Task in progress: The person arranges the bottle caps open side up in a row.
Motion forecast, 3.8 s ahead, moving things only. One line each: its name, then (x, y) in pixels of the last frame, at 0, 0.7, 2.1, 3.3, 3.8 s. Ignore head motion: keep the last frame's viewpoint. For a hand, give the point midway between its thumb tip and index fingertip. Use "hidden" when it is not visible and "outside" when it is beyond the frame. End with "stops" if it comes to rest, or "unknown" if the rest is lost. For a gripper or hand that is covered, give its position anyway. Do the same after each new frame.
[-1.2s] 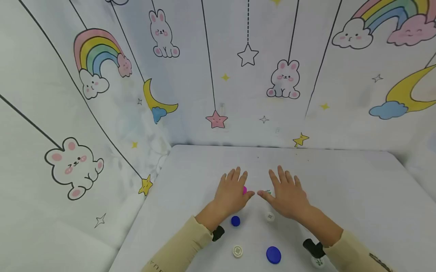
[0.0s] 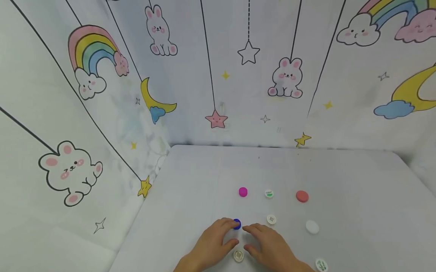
cream-yellow bottle cap: (238, 256) (238, 256) (238, 256) (238, 249) (238, 247)
left hand: (240, 234) (238, 254) (237, 257) (238, 251) (236, 248)
right hand: (244, 241) (243, 257) (240, 260) (237, 252) (237, 250)

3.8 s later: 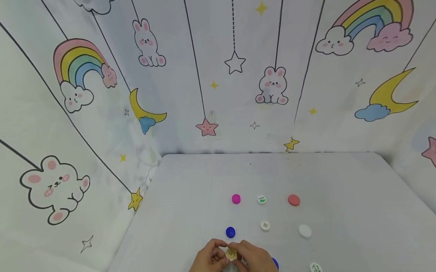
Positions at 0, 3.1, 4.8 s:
cream-yellow bottle cap: (232, 253) hidden (227, 263)
left hand: (230, 254) (241, 260) (269, 268)
right hand: (231, 256) (264, 253) unknown

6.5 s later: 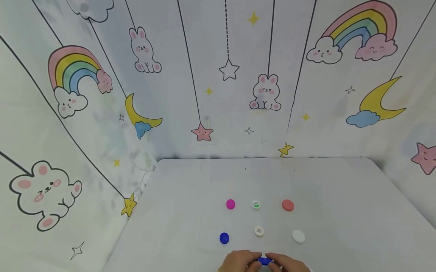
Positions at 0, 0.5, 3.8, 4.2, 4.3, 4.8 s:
left hand: (265, 264) (264, 259) outside (264, 271) (266, 271) (281, 265)
right hand: (268, 264) (269, 261) outside outside outside (284, 260)

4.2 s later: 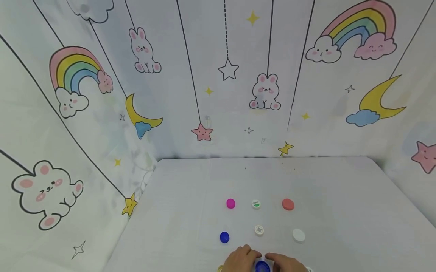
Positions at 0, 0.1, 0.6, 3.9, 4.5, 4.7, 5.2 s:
left hand: (264, 270) (267, 270) (281, 264) (313, 271) (316, 270) (315, 269) (316, 266)
right hand: outside (267, 271) (284, 259) unknown

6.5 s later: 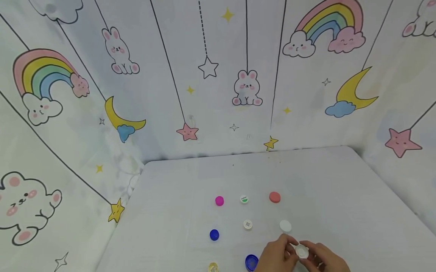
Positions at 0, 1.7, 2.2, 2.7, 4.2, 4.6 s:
white bottle cap with dark green lettering: (302, 251) (300, 263) stops
left hand: (301, 252) (300, 269) (300, 268) (299, 265) (284, 227) (283, 228)

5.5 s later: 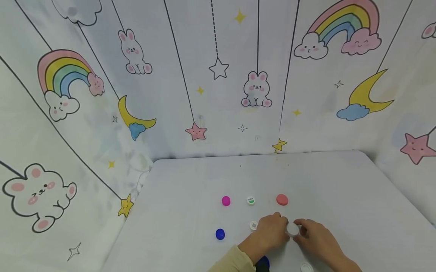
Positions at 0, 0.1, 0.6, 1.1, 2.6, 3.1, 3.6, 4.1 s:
plain white bottle cap: (292, 229) (292, 229) (293, 226) stops
left hand: (291, 232) (291, 232) (292, 228) (293, 222) (293, 216) (292, 219) (292, 223) (292, 224)
right hand: (297, 233) (297, 232) (298, 230) (299, 225) (300, 220) (298, 223) stops

